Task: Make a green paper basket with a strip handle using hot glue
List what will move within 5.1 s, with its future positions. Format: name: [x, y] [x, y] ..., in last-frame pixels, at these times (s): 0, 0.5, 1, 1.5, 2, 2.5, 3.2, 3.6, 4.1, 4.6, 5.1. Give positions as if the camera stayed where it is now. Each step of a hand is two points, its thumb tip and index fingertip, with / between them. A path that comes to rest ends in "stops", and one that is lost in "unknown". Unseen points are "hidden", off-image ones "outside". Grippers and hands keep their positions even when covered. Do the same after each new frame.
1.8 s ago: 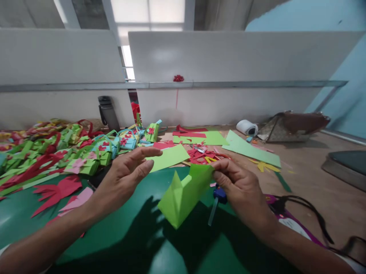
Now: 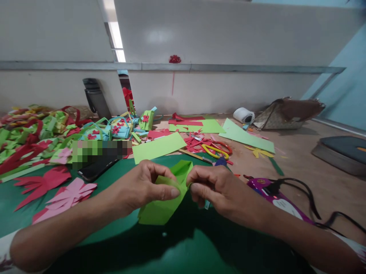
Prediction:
green folded paper basket: [166, 196] [170, 195] [172, 197] [170, 197] [162, 200] [162, 193] [165, 191] [166, 192] [168, 191] [174, 175] [176, 179]
left hand: [184, 193]/[177, 190] [180, 189]/[172, 190] [181, 204]/[172, 200] [184, 202]/[176, 204] [177, 190]/[172, 194] [173, 185]/[168, 187] [174, 185]/[171, 186] [176, 187]/[174, 188] [176, 188]/[175, 183] [176, 187]/[167, 185] [174, 186]/[173, 190]
right hand: [193, 188]/[192, 198] [182, 191]/[189, 195] [192, 194]/[193, 200] [190, 195]/[190, 201] [189, 183]/[187, 180] [185, 190]/[180, 192] [183, 193]/[181, 197] [181, 192]/[183, 199] [181, 189]/[181, 191] [186, 175]/[191, 182] [182, 189]/[179, 193]

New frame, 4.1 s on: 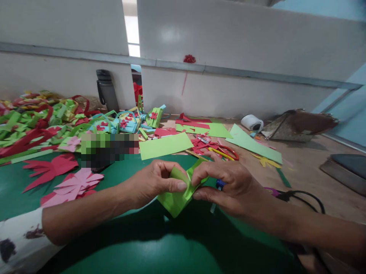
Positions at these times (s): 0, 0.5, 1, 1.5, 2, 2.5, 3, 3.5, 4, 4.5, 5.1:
green folded paper basket: [180, 190] [188, 175] [188, 179] [188, 184] [179, 190] [180, 192] [180, 192] [179, 195] [179, 198] [181, 198] [180, 195]
left hand: [191, 189]/[186, 183] [188, 187]/[180, 184] [185, 186]/[184, 190] [191, 185]/[188, 149] [191, 194]/[188, 188] [190, 195]/[186, 188] [191, 193]/[186, 186] [191, 202]/[186, 192] [192, 200]/[188, 192] [193, 194]/[185, 189] [195, 193]/[189, 190]
right hand: [194, 190]/[195, 193] [200, 176]/[206, 184] [195, 190]/[193, 194] [200, 193]/[197, 193] [196, 191]/[196, 195] [196, 188]/[197, 195] [197, 188]/[194, 196] [195, 189]/[198, 197] [195, 189]/[196, 197] [196, 190]/[199, 195] [195, 185]/[199, 191]

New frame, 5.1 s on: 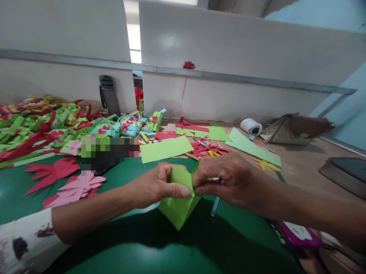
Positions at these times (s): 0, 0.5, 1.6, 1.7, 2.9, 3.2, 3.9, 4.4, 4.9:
green folded paper basket: [181, 198] [183, 198] [184, 199] [183, 200] [187, 203] [186, 201] [183, 203] [193, 178] [194, 192]
left hand: [195, 195]/[189, 192] [195, 194]/[190, 190] [194, 192]/[190, 191] [195, 192]/[190, 189] [195, 188]/[191, 190] [197, 190]/[192, 187] [197, 198]/[193, 188] [187, 170]/[189, 162] [186, 172]/[187, 178]
right hand: [195, 187]/[199, 194] [195, 186]/[200, 189] [195, 184]/[200, 190] [195, 184]/[201, 190] [199, 181]/[203, 183] [199, 180]/[201, 181] [193, 186]/[191, 192] [197, 165]/[201, 173] [195, 170]/[202, 179]

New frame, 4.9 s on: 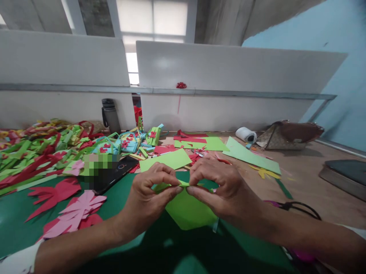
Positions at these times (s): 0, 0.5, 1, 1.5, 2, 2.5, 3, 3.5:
green folded paper basket: [189, 205] [191, 210] [195, 208] [194, 207] [187, 210] [191, 205] [186, 200] [178, 176]
left hand: [180, 186]/[182, 192] [182, 189]/[185, 195] [182, 190]/[185, 189] [173, 187]/[181, 192] [179, 190]/[186, 197] [179, 188]/[184, 196] [180, 190]/[186, 179] [175, 191]/[185, 185]
right hand: [189, 184]/[195, 192] [189, 188]/[191, 195] [193, 187]/[196, 195] [191, 186]/[195, 195] [190, 189]/[187, 198] [198, 188]/[199, 179] [193, 187]/[193, 194] [206, 184]/[204, 174]

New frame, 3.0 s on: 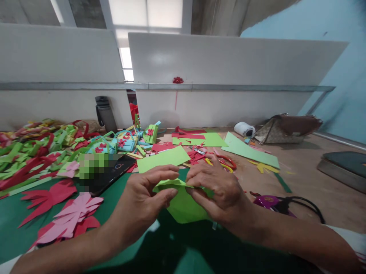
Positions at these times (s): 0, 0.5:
green folded paper basket: [184, 200] [176, 175]
right hand: [192, 187]/[191, 194] [205, 183]/[203, 172]

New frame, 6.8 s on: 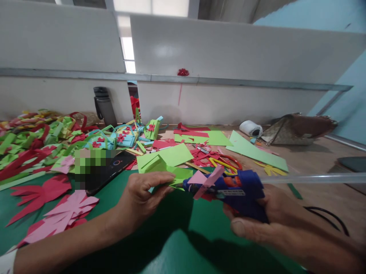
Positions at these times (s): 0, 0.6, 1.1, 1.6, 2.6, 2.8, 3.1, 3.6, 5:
green folded paper basket: [167, 172] [168, 173] [175, 180] [178, 191] [172, 187] [173, 188] [183, 198] [188, 210] [168, 240]
blue hot glue gun: hidden [245, 195] [238, 203] [238, 203] [238, 203] [238, 203] [238, 203] hidden hidden
left hand: [171, 185]/[177, 181] [171, 185]/[179, 180] [174, 191]/[185, 189] [178, 202]/[192, 203] [175, 200]/[186, 206] [174, 201]/[186, 207] [171, 194]/[182, 200] [177, 204]/[190, 213] [143, 208]/[149, 204]

